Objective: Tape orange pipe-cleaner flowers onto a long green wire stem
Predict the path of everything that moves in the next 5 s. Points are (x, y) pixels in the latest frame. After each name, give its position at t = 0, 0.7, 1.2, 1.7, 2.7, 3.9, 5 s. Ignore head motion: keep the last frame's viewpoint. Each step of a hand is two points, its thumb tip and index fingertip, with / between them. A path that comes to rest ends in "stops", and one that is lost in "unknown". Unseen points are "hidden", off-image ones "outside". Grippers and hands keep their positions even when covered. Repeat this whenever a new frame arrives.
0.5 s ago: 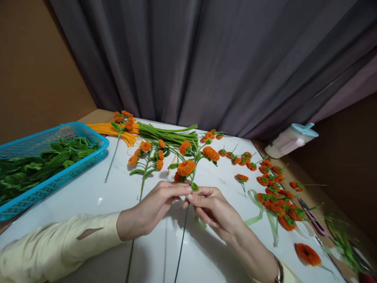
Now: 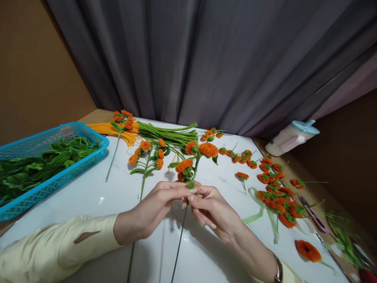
long green wire stem with orange flowers: (190, 185) (192, 189) (193, 192) (195, 190) (197, 183) (186, 186) (187, 187)
left hand: (193, 190)/(200, 200) (199, 194)/(197, 209) (204, 196)/(207, 207) (204, 199)/(196, 225) (198, 191)/(196, 209) (196, 188)/(193, 189) (195, 190)/(190, 197)
right hand: (184, 194)/(184, 206) (191, 204)/(187, 213) (190, 204)/(188, 211) (189, 208)/(189, 222) (189, 197)/(185, 209) (181, 197)/(175, 208) (183, 201)/(181, 216)

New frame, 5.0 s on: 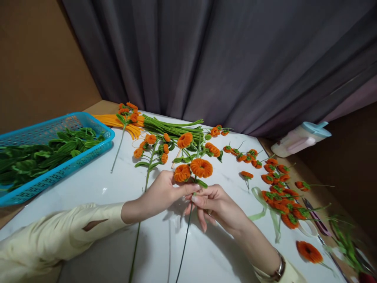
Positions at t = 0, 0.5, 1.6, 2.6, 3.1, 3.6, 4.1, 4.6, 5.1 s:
long green wire stem with orange flowers: (195, 182) (193, 181) (194, 181) (198, 180) (199, 178) (196, 176) stops
orange pipe-cleaner flower with short stem: hidden hidden hidden hidden (265, 165) (296, 151) (246, 179) (241, 190) hidden
left hand: (204, 186)/(197, 192) (200, 186)/(194, 195) (194, 187)/(189, 191) (202, 186)/(198, 191) (204, 186)/(202, 188) (199, 187)/(198, 189) (201, 184)/(198, 188) stops

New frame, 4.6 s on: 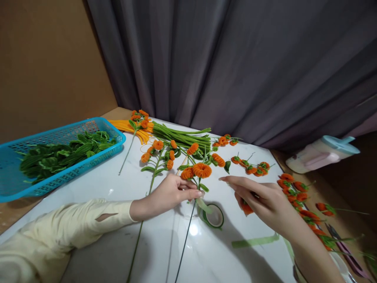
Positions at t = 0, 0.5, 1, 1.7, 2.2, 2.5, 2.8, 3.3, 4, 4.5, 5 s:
long green wire stem with orange flowers: (199, 186) (200, 185) (198, 184) (201, 187) (201, 187) (202, 188) (203, 188) (204, 191) stops
orange pipe-cleaner flower with short stem: (246, 206) hidden hidden hidden hidden (225, 196) (237, 191) (228, 213) (206, 220) (231, 213) (256, 201)
left hand: (204, 194)/(202, 198) (205, 195)/(199, 200) (204, 193)/(197, 197) (207, 196)/(202, 199) (208, 196)/(203, 199) (208, 197)/(203, 198) (209, 197)/(204, 200) (208, 200)/(205, 202) (206, 205)/(203, 204) (210, 201)/(206, 200) (211, 199)/(208, 199)
right hand: (235, 185)/(219, 180) (231, 190)/(218, 186) (229, 198)/(214, 196) (231, 202)/(225, 201) (221, 199)/(220, 208) (218, 201)/(217, 196) (232, 195)/(221, 182) (228, 233)/(202, 211) (200, 213)/(188, 220) (225, 219)/(215, 209) (252, 202)/(240, 195)

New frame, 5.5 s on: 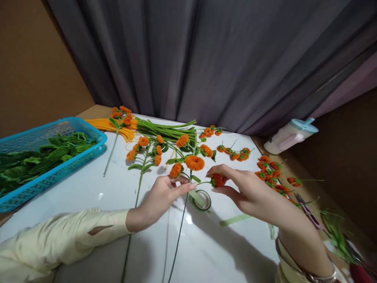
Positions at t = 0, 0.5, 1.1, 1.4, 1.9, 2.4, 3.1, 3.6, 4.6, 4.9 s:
orange pipe-cleaner flower with short stem: (217, 181) (213, 181) (211, 181) (213, 185) (214, 184) (215, 190) (215, 187) (213, 185) (215, 189) (212, 188)
left hand: (195, 185)/(192, 186) (195, 185)/(191, 187) (197, 186)/(193, 190) (197, 187)/(193, 189) (199, 186)/(193, 191) (199, 187)/(194, 191) (203, 188)/(195, 189) (203, 188)/(198, 188) (200, 190)/(193, 189) (199, 190)/(193, 188)
right hand: (218, 186)/(208, 178) (215, 186)/(206, 179) (213, 186)/(204, 175) (216, 191)/(206, 179) (219, 191)/(208, 180) (213, 196)/(213, 194) (208, 194)/(211, 188) (200, 180)/(198, 188) (210, 196)/(209, 187) (204, 195)/(209, 189)

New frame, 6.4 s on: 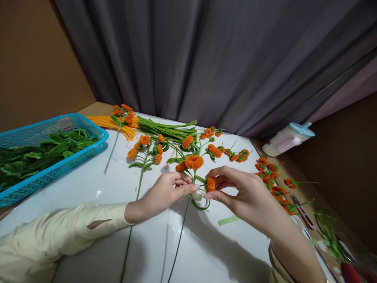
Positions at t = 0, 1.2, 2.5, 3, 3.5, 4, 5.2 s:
orange pipe-cleaner flower with short stem: (210, 185) (215, 188) (277, 169) hidden hidden hidden hidden
orange pipe-cleaner flower with thin stem: (290, 183) (290, 183) (290, 183) (290, 183) (290, 183) (302, 183) hidden
left hand: (201, 190)/(194, 186) (200, 191)/(193, 189) (199, 188)/(192, 189) (195, 187)/(188, 185) stops
right hand: (204, 190)/(209, 184) (210, 195)/(215, 187) (273, 179)/(268, 168) (331, 176)/(327, 168) (305, 182)/(302, 181) (317, 174)/(313, 172) (276, 212)/(273, 220)

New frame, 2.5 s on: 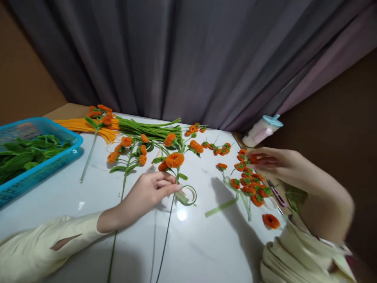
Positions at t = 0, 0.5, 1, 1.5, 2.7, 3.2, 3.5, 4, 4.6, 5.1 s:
orange pipe-cleaner flower with thin stem: (267, 170) (267, 170) (267, 170) (275, 169) hidden (284, 191) (339, 211) (298, 193) (225, 152) hidden
left hand: (182, 184)/(176, 187) (178, 185)/(172, 183) (178, 186)/(173, 185) (178, 186)/(173, 185) (177, 184)/(170, 185) (176, 181)/(170, 182) (177, 183)/(170, 183) (178, 183)/(172, 184) stops
right hand: (249, 168)/(245, 159) (294, 160)/(292, 153) (278, 167)/(275, 167) (286, 159)/(283, 158) (255, 197)/(253, 205) (277, 200)/(276, 200) (309, 215)/(315, 215) (273, 195)/(276, 197) (220, 155)/(218, 155) (217, 141)/(217, 142)

